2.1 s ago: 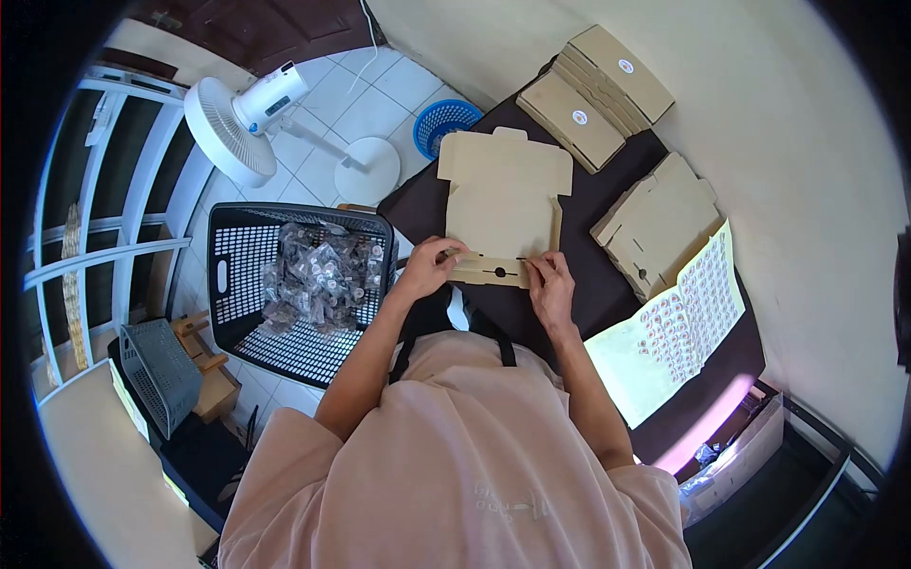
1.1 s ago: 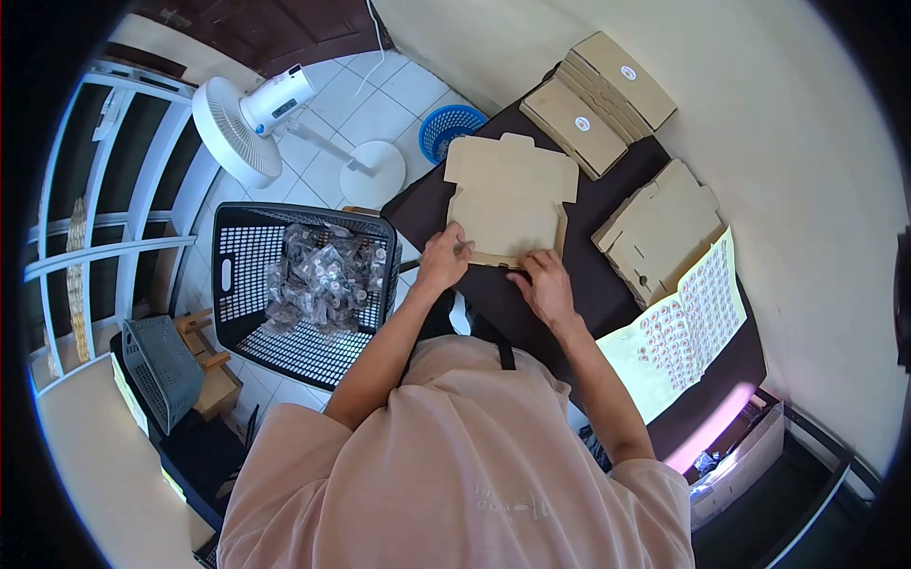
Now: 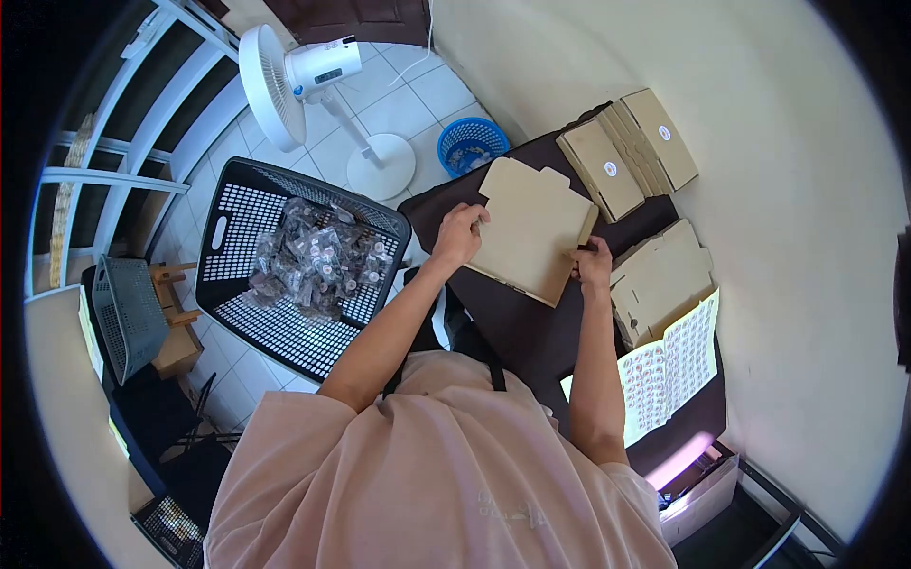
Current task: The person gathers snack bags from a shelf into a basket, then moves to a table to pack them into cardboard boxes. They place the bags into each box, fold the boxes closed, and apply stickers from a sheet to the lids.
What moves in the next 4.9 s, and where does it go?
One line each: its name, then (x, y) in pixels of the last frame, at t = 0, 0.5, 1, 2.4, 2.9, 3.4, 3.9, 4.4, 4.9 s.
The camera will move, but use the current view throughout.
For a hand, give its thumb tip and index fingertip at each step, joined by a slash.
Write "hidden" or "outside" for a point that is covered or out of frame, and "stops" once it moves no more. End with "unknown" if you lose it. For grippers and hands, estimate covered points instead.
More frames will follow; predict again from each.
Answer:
brown cardboard mailer box: (532, 235) (544, 211) (554, 197) stops
clear snack bag with round sticker: hidden hidden hidden (220, 319) (218, 353) (232, 351) (251, 330) (370, 277) (561, 237)
left hand: (473, 226)/(485, 220) (478, 200)/(492, 191) (395, 242)/(392, 220) (207, 340)/(199, 331) (192, 351)/(195, 348) (196, 339)/(208, 339) (217, 318)/(229, 322) (304, 283)/(315, 271) (361, 278)/(368, 274)
right hand: (574, 250)/(585, 239) (581, 240)/(598, 231) (616, 234)/(638, 240) (207, 315)/(211, 319) (198, 354)/(195, 346) (209, 331)/(213, 335) (231, 354)/(236, 344) (370, 292)/(369, 286) (556, 232)/(570, 227)

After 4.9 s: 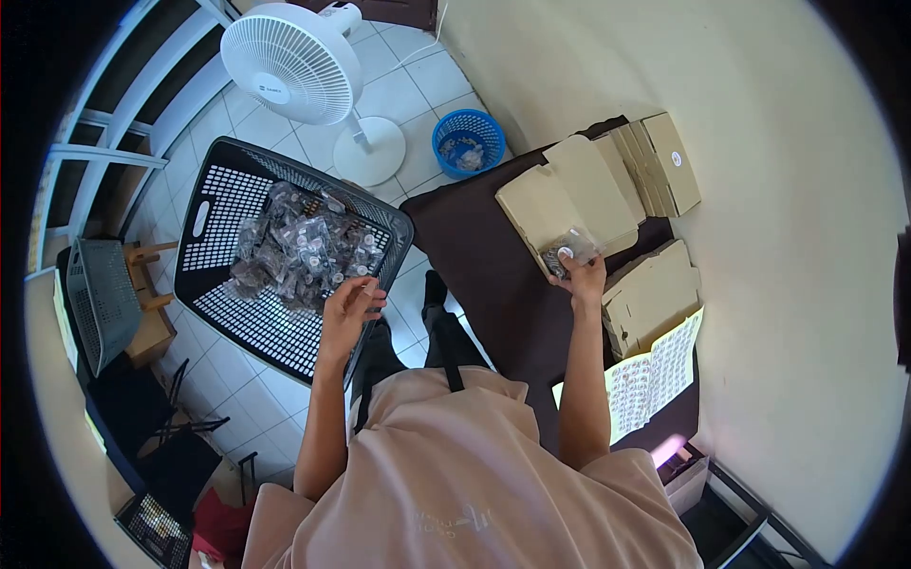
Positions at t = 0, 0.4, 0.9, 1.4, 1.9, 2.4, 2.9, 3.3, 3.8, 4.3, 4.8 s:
clear snack bag with round sticker: (568, 252) (578, 244) (507, 269) (547, 208) (537, 195) stops
clear snack bag with round sticker: hidden hidden hidden hidden hidden hidden hidden (240, 260) (226, 301) (336, 288) (454, 269)
left hand: (369, 287)/(375, 280) (366, 290)/(367, 283) (502, 268)/(501, 262) (403, 251)/(387, 217) (269, 308)/(272, 306) (258, 284)/(259, 286) (279, 272)/(270, 257) (232, 265)/(230, 260) (207, 295)/(213, 294) (305, 266)/(311, 269) (423, 253)/(430, 263)
right hand: (565, 248)/(577, 242) (583, 250)/(582, 250) (508, 282)/(507, 253) (566, 205)/(564, 202) (543, 193)/(562, 195) (550, 249)/(578, 247) (441, 348)/(461, 335) (390, 329)/(402, 316) (244, 316)/(239, 277) (334, 290)/(331, 279) (478, 296)/(476, 282)

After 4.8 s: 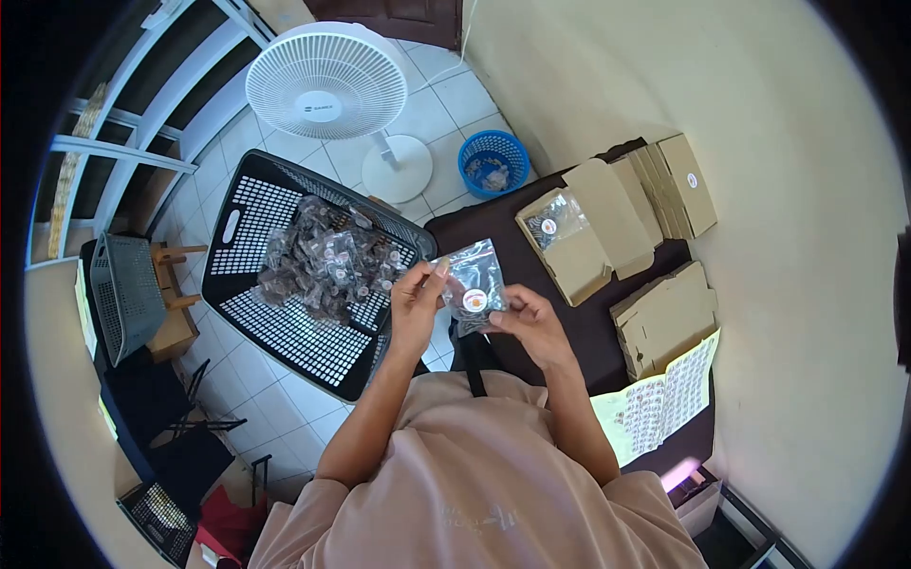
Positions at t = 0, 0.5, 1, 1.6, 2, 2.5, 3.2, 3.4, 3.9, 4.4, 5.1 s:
clear snack bag with round sticker: (471, 287) (584, 256) (570, 250) (567, 240) stops
clear snack bag with round sticker: hidden hidden hidden hidden hidden hidden (265, 294) (246, 315) (341, 301) (419, 285) (520, 289)
left hand: (443, 271)/(449, 281) (422, 279)/(416, 262) (370, 301)/(368, 287) (302, 318)/(306, 315) (305, 302)/(301, 296) (309, 290)/(301, 276) (254, 304)/(245, 289) (234, 315)/(237, 303) (308, 264)/(321, 272) (407, 242)/(408, 252) (486, 284)/(489, 267)
right hand: (493, 313)/(491, 300) (580, 259)/(592, 255) (568, 266)/(596, 266) (538, 241)/(547, 233) (536, 272)/(549, 265) (471, 397)/(476, 392) (319, 304)/(322, 285) (257, 311)/(247, 286) (333, 311)/(328, 275) (437, 250)/(434, 253) (542, 284)/(542, 280)

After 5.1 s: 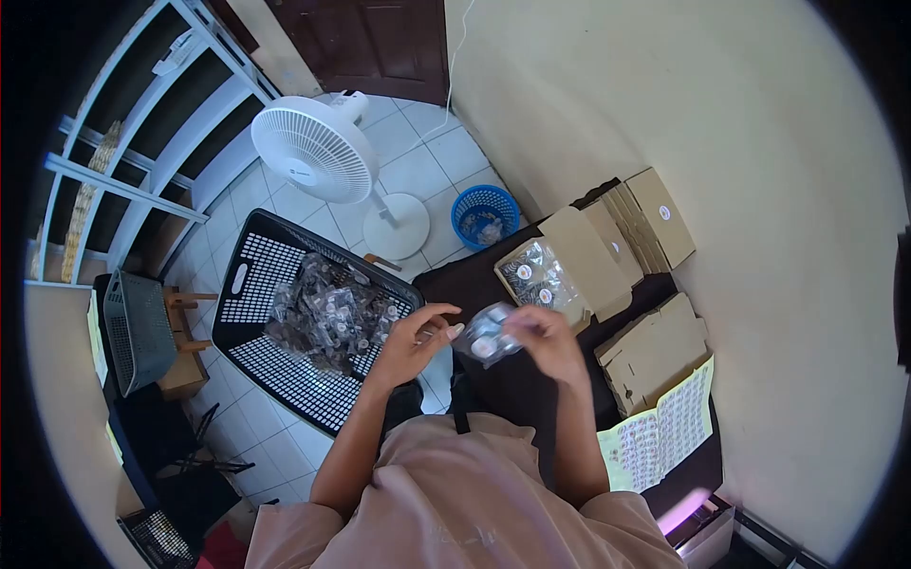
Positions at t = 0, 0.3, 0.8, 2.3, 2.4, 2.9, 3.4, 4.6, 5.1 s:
clear snack bag with round sticker: (488, 336) (567, 314) (557, 315) (555, 319) (555, 319) (555, 319) (555, 319) (555, 319) hidden
clear snack bag with round sticker: hidden hidden hidden hidden hidden hidden (327, 337) (533, 304) (558, 310)
left hand: (454, 332)/(457, 316) (430, 338)/(433, 322) (362, 349)/(362, 339) (327, 316)/(327, 312) (323, 321)/(323, 314) (329, 321)/(333, 316) (309, 331)/(310, 322) (449, 340)/(456, 333) (353, 333)/(358, 329)
right hand: (508, 329)/(508, 326) (584, 313)/(585, 312) (565, 319)/(575, 310) (408, 377)/(411, 371) (380, 365)/(382, 358) (409, 393)/(411, 386) (319, 350)/(320, 336) (551, 307)/(559, 295) (567, 308)/(576, 281)

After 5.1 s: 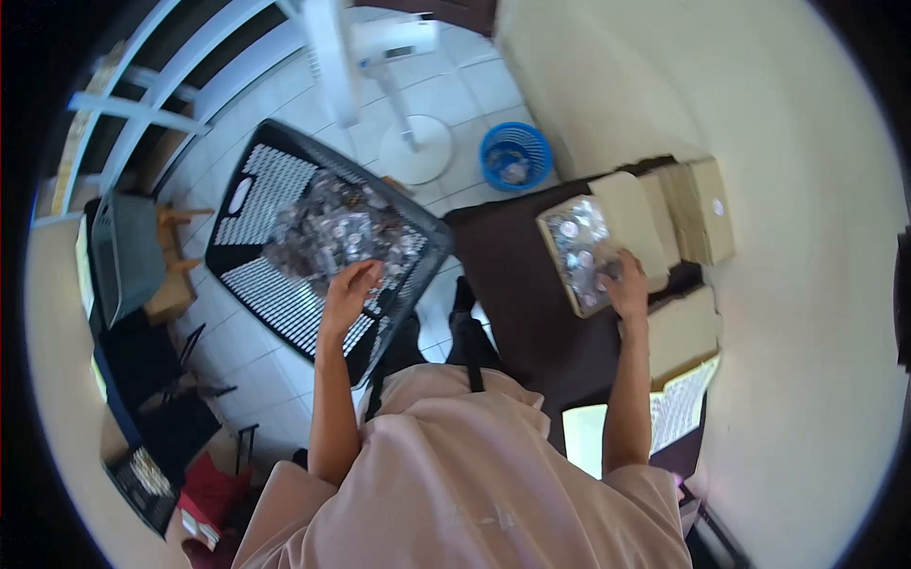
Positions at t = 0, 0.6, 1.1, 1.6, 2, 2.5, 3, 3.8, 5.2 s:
clear snack bag with round sticker: hidden hidden (355, 230) (313, 287) (412, 337) (453, 355) (587, 249) (587, 251) (572, 259)
clear snack bag with round sticker: hidden hidden hidden hidden hidden hidden (305, 267) (482, 224) (597, 225)
left hand: (373, 271)/(378, 265) (348, 239)/(337, 229) (346, 226)/(342, 224) (271, 273)/(272, 270) (323, 234)/(314, 226) (324, 227)/(325, 224) (289, 266)/(287, 269) (429, 220)/(427, 216) (526, 266)/(520, 255)
right hand: (606, 277)/(621, 251) (587, 310)/(606, 293) (474, 367)/(486, 351) (292, 302)/(296, 287) (396, 340)/(394, 334) (433, 375)/(448, 362) (599, 258)/(607, 246) (599, 249)/(604, 227) (586, 218)/(609, 201)

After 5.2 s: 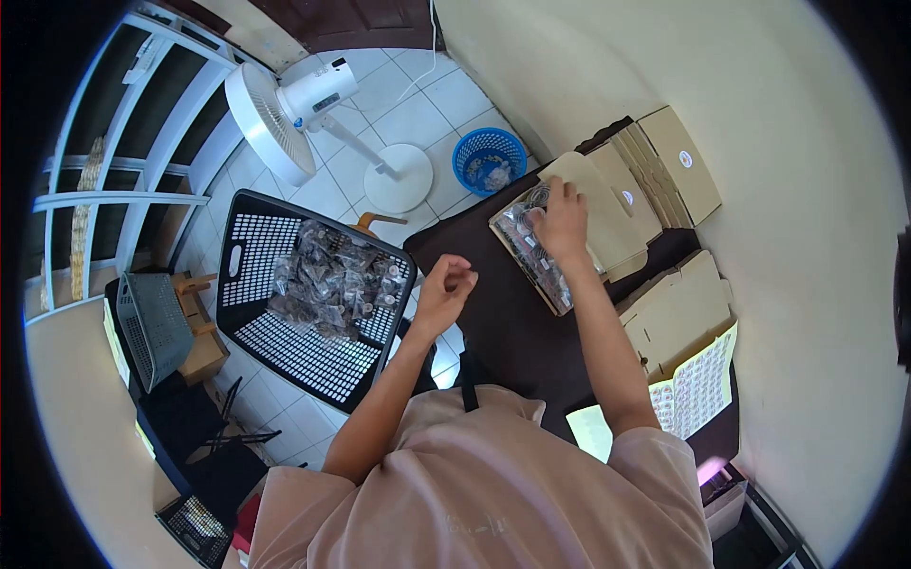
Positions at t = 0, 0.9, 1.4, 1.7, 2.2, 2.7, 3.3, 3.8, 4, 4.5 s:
brown cardboard mailer box: (564, 235) (570, 240) (566, 238) (567, 239) (562, 249) (549, 260) (536, 268) (527, 257) stops
clear snack bag with round sticker: (524, 220) (549, 237) (549, 237) (549, 237) (549, 237) (549, 237) hidden hidden hidden hidden
left hand: (475, 277)/(469, 268) (492, 228)/(496, 207) (543, 187)/(539, 174) (549, 184)/(541, 168) (538, 193)/(533, 187) (518, 211)/(518, 201) (496, 235)/(503, 212) (501, 267)/(484, 219) (500, 256)/(488, 214) (490, 294)/(488, 279)
right hand: (536, 212)/(555, 187) (550, 223)/(575, 204) (619, 264)/(636, 264) (619, 260)/(622, 261) (613, 276)/(619, 272) (593, 288)/(604, 282) (560, 324)/(586, 290) (539, 296)/(551, 266) stops

